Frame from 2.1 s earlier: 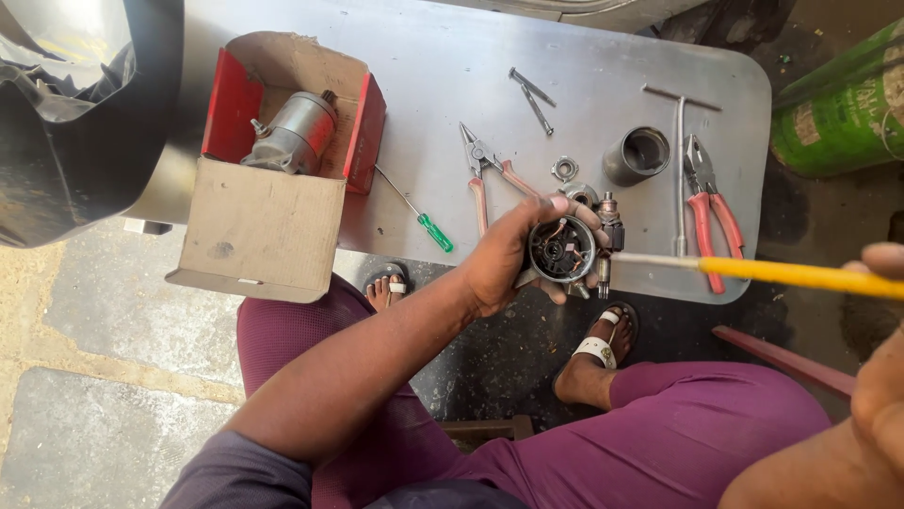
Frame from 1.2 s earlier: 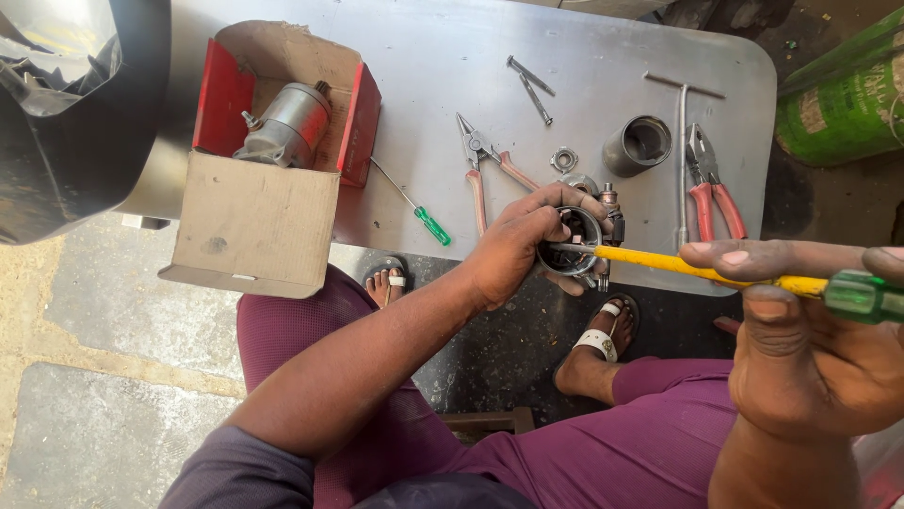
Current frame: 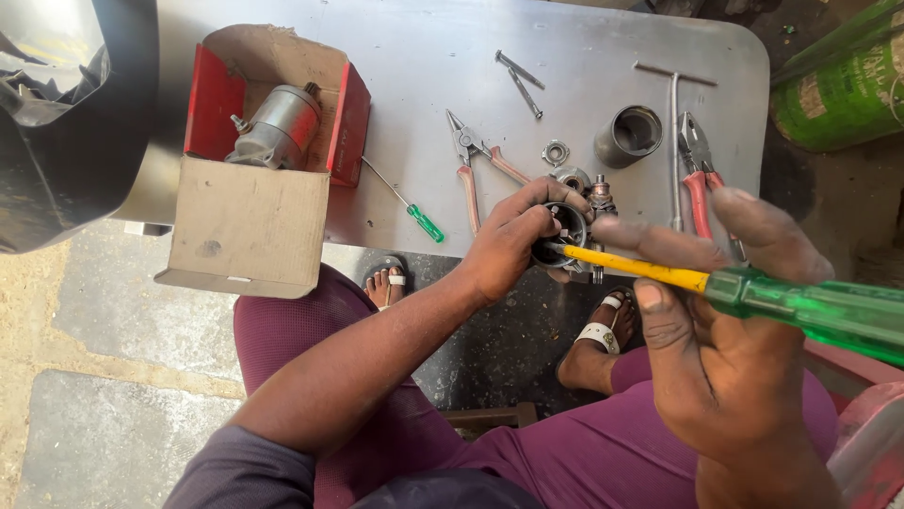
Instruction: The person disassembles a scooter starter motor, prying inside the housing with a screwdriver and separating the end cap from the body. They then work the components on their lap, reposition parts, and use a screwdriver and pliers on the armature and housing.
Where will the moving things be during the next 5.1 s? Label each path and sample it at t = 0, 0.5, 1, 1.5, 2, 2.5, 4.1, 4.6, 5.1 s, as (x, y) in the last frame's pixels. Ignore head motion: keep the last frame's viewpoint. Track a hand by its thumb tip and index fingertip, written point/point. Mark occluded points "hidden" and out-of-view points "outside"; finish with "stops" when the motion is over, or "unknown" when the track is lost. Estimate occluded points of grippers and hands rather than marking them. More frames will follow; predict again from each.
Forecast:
round metal starter motor end cap with brushes: (558, 235) (559, 233) (559, 230) (554, 228) (554, 231) (550, 228) (552, 230) (538, 220) (561, 238)
long screwdriver with yellow shaft and green handle: (688, 280) (690, 283) (685, 278) (673, 287) (731, 284) (758, 305) hidden (668, 324) (646, 364)
left hand: (547, 221)/(581, 206) (547, 221)/(580, 204) (542, 217)/(579, 199) (539, 214)/(575, 196) (540, 218)/(577, 199) (532, 217)/(576, 195) (532, 192)/(575, 205) (518, 182)/(561, 187) (547, 202)/(584, 213)
right hand: (635, 278)/(710, 201) (619, 273)/(727, 176) (620, 270)/(653, 249) (631, 267)/(805, 230) (753, 297)/(789, 252) (862, 380)/(821, 315) unknown

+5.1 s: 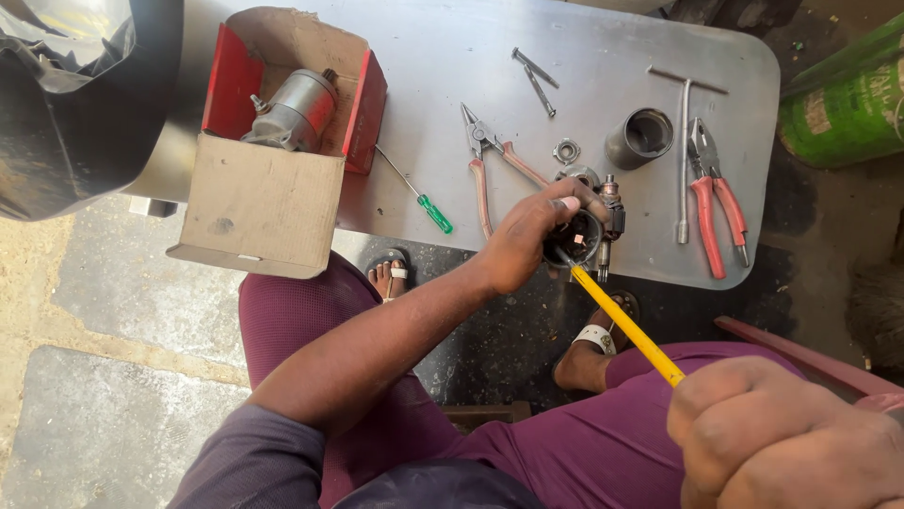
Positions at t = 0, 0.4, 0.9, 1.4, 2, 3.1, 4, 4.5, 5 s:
round metal starter motor end cap with brushes: (573, 236) (566, 220) (564, 208) (552, 196) (535, 145) (515, 114) (500, 110) (468, 118) (517, 182)
long screwdriver with yellow shaft and green handle: (658, 359) (664, 324) (650, 292) hidden hidden outside outside (704, 232) (525, 228)
left hand: (562, 200)/(597, 213) (559, 213)/(592, 197) (557, 196)/(592, 184) (547, 183)/(580, 180) (521, 136)/(555, 115) (494, 101)/(528, 60) (480, 100)/(513, 48) (450, 110)/(474, 74) (486, 129)/(530, 139)
right hand: outside (780, 507)/(782, 497) (780, 475)/(806, 402) (712, 362)/(764, 309) (710, 340)/(698, 266) (644, 352)/(643, 287) (626, 346)/(613, 263) (737, 257)/(745, 238) (542, 243)/(551, 212)

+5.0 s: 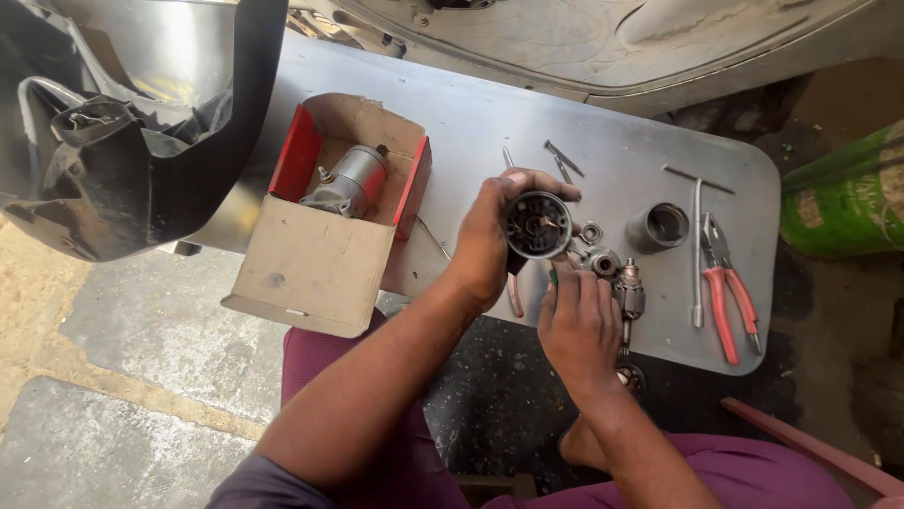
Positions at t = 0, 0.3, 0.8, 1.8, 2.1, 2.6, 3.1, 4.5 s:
round metal starter motor end cap with brushes: (537, 226) (562, 257) (583, 282) (591, 263) (583, 269) stops
long screwdriver with yellow shaft and green handle: (548, 269) (516, 229) stops
left hand: (511, 175)/(551, 187) (533, 194)/(587, 225) (561, 224)/(612, 243) (557, 227)/(611, 227) (548, 220)/(605, 228) (563, 230)/(610, 238) (583, 242)/(611, 233) (576, 241)/(601, 228)
right hand: (554, 287)/(563, 257) (612, 285)/(624, 265) (589, 289)/(599, 265) (586, 289)/(600, 282) (587, 288)/(598, 272) (600, 293)/(607, 268) (590, 289)/(601, 279) (583, 293)/(587, 283)

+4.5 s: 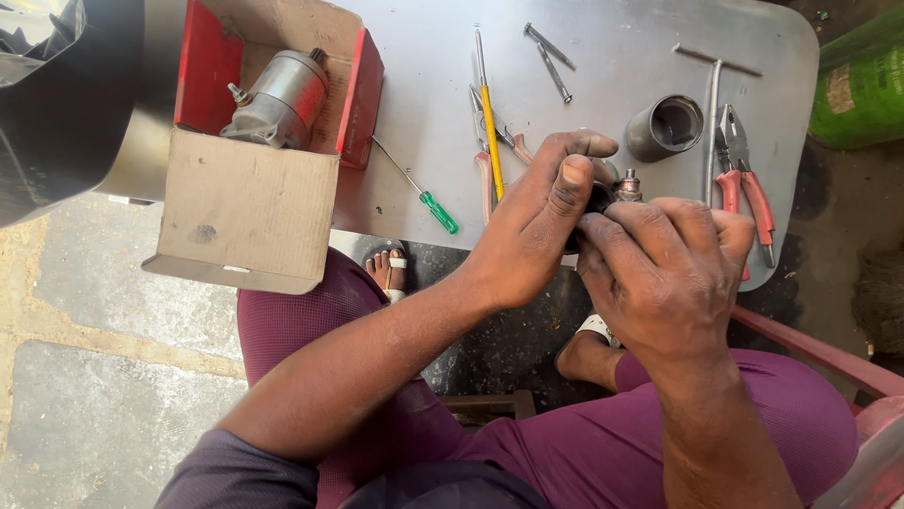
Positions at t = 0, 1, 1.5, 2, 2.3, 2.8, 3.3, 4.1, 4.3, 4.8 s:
round metal starter motor end cap with brushes: (589, 209) (574, 231) (574, 232) (579, 228) (576, 223) (576, 223) (571, 222) (580, 217) (588, 214) (579, 220)
left hand: (574, 170)/(609, 146) (575, 161)/(592, 150) (580, 160)/(597, 157) (582, 164)/(597, 156) (580, 161)/(592, 155) (571, 161)/(589, 152) (568, 162)/(585, 155) (575, 157)/(596, 155) (584, 158)/(595, 150) (576, 157)/(581, 148)
right hand: (585, 230)/(590, 219) (596, 227)/(577, 222) (579, 250)/(582, 237) (580, 246)/(581, 238) (578, 240)/(578, 238) (573, 232)/(577, 237) (564, 239)/(571, 240) (569, 240)/(572, 222) (568, 239)/(572, 230) (556, 245)/(570, 247)

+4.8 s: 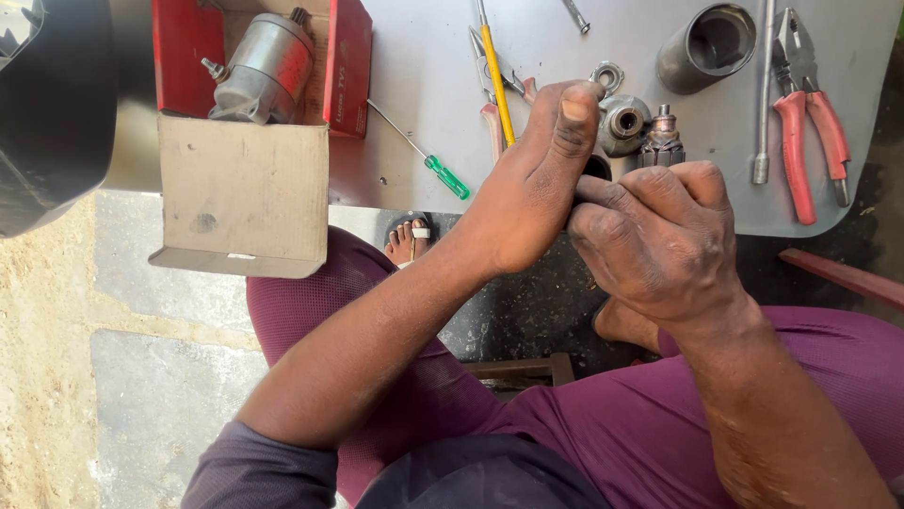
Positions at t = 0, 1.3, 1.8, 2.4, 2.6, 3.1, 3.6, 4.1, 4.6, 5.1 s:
round metal starter motor end cap with brushes: (588, 177) (578, 174) (609, 172) (637, 160) (639, 163) (633, 162) (654, 169) (631, 181) (569, 226) (562, 316)
left hand: (572, 102)/(590, 90) (548, 91)/(566, 83) (610, 179)/(604, 82) (577, 212)/(613, 165) (574, 220)/(616, 167) (581, 213)/(614, 171) (586, 216)/(633, 170) (591, 231)/(619, 188) (535, 246)/(564, 214) (543, 320)/(571, 300)
right hand: (564, 208)/(577, 209) (556, 223)/(576, 212) (571, 215)/(623, 198) (582, 200)/(646, 207) (583, 212)/(650, 216) (604, 224)/(655, 242) (640, 239)/(709, 226) (645, 172)/(661, 149) (588, 193)/(579, 186) (567, 268)/(539, 260)

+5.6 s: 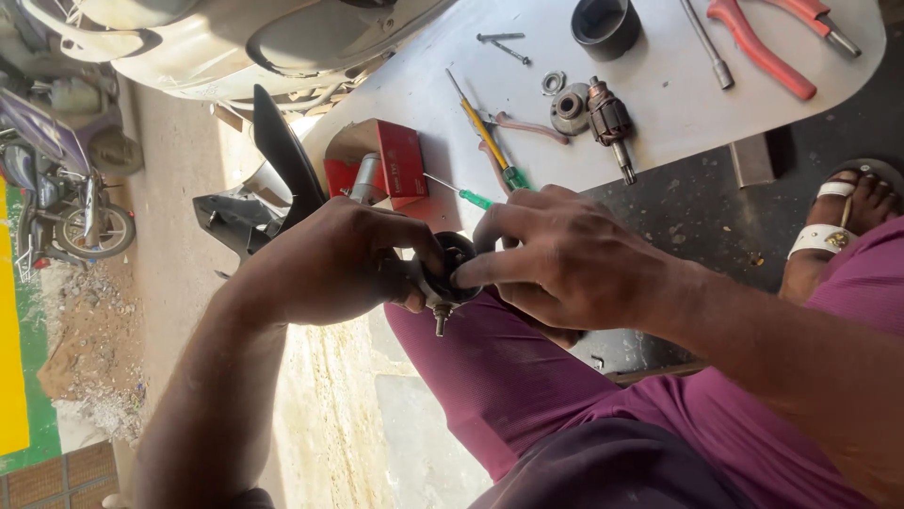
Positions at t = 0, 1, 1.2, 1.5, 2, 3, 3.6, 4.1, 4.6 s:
round metal starter motor end cap with brushes: (451, 269) (445, 286) (446, 286) (445, 291) (450, 294) (454, 295) (455, 293) (466, 244) (454, 267)
left hand: (428, 283)/(441, 273) (428, 296)/(440, 288) (429, 296)/(435, 292) (427, 310)/(434, 295) (431, 310)/(447, 293) (428, 320)/(452, 292) (433, 306)/(450, 293) (443, 272)/(460, 237) (442, 294)/(446, 266)
right hand: (491, 286)/(467, 280) (490, 311)/(458, 304) (492, 296)/(449, 310) (489, 311)/(450, 315) (488, 315)/(464, 302) (486, 311)/(456, 301) (493, 303)/(461, 300) (471, 314)/(471, 266) (450, 316)/(442, 288)

